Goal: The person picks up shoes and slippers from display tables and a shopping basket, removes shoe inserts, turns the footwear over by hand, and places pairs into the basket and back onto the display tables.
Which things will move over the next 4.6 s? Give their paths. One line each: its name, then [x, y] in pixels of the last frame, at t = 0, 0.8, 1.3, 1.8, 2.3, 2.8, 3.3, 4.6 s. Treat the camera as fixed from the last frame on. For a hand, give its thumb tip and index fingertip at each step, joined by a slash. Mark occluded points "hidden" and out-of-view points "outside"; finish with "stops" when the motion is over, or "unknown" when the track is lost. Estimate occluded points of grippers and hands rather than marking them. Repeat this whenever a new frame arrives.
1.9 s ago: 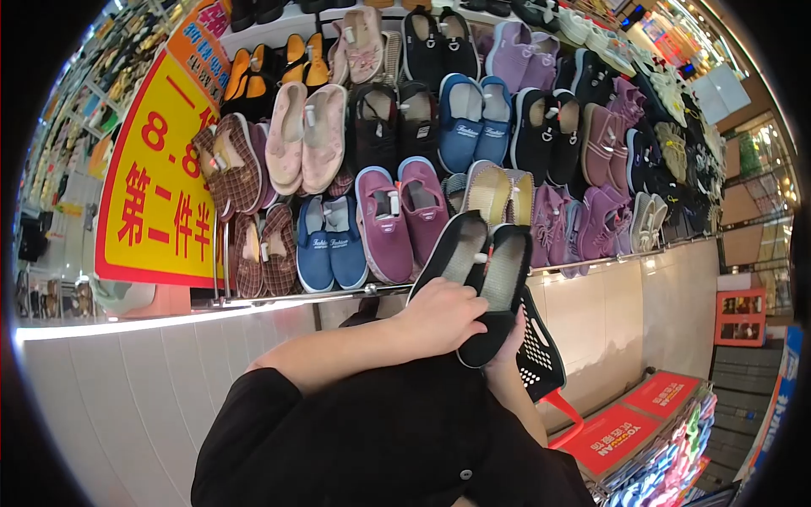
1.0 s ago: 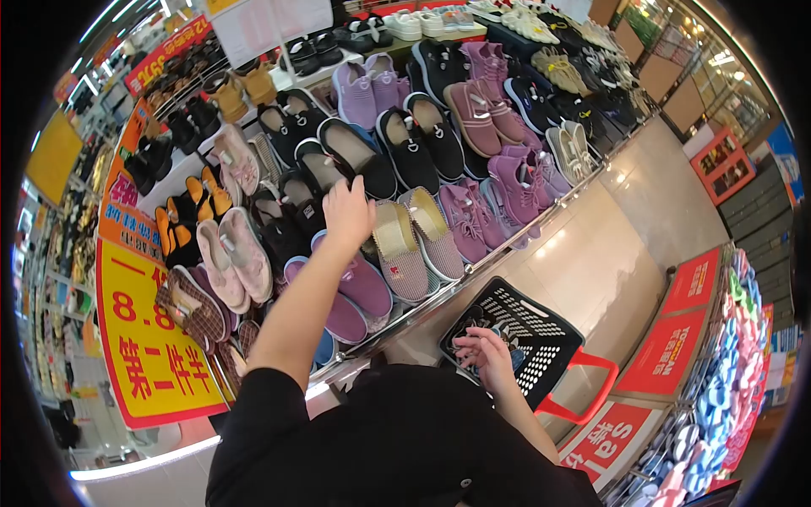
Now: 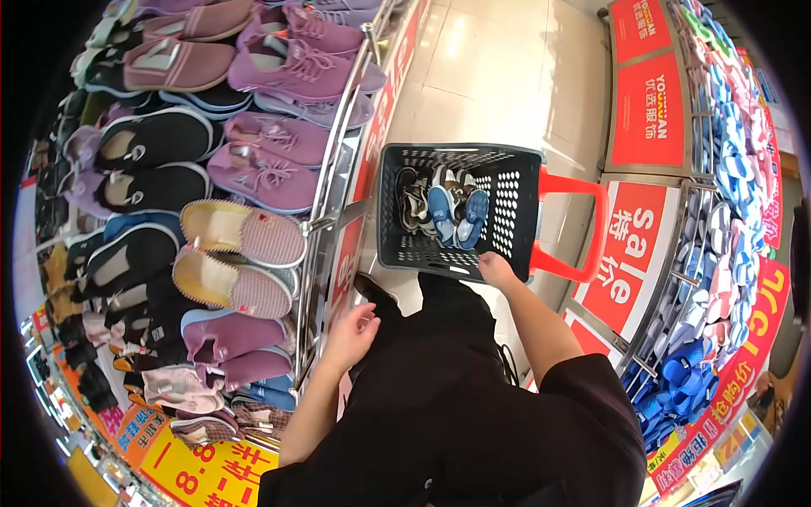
pair of blue canvas slip-on shoes: [456, 215] [458, 213] [456, 230] [286, 381] [236, 419] [236, 417] [249, 432] [252, 398]
left hand: [376, 321]/[371, 306] [394, 321]/[390, 314] [402, 323]/[394, 306] [282, 412]/[258, 351] [204, 454]/[194, 426] [225, 458]/[198, 446] [223, 453]/[210, 455] [330, 376]/[321, 358]
right hand: [479, 263]/[479, 261] [454, 251]/[453, 240] [458, 235]/[461, 237] [354, 429]/[313, 398] [247, 440]/[231, 399] [268, 442]/[226, 394] [271, 449]/[232, 419] [474, 271]/[473, 275]

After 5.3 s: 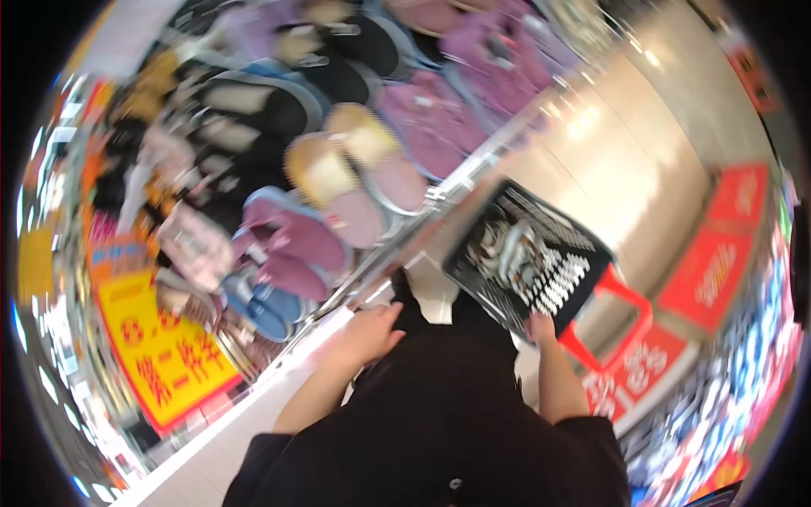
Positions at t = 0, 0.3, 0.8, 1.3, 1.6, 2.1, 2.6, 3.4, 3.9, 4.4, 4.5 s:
left hand: [399, 334]/[397, 305] [380, 333]/[373, 305] [348, 328]/[344, 299] [346, 316]/[347, 293] [347, 311]/[346, 290] [345, 313]/[334, 281] [343, 299]/[339, 275] [353, 311]/[348, 286] [359, 311]/[359, 289] [351, 317]/[356, 296] [352, 316]/[357, 295]
right hand: [528, 311]/[528, 319] [515, 298]/[513, 300] [506, 288]/[503, 292] [507, 328]/[504, 330] [506, 304]/[502, 306] [514, 293]/[508, 295] [505, 303]/[501, 303] [630, 324]/[652, 317] [622, 323]/[637, 323] [613, 353]/[608, 353] [606, 360]/[604, 358]

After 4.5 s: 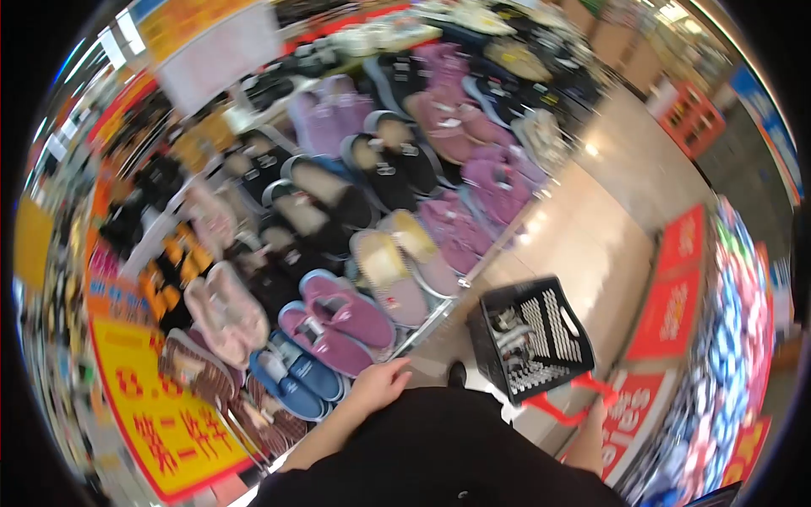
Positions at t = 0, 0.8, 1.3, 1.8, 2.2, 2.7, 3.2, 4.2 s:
black shopping basket with red handle: [531, 338] [560, 308] [573, 303] [580, 293] [569, 272] [579, 232] [593, 212] [610, 178]
left hand: [411, 379]/[411, 364] [473, 367]/[473, 354] [532, 364]/[530, 351] [554, 355]/[565, 332] [562, 334]/[569, 321] [568, 283]/[567, 282] [571, 247]/[572, 232] [599, 210]/[594, 191]
right hand: [602, 394]/[600, 394] [584, 366]/[575, 369] [565, 349]/[571, 351] [567, 334]/[572, 340] [571, 315]/[574, 320] [573, 277]/[578, 286] [581, 235]/[585, 245] [600, 181]/[603, 194]

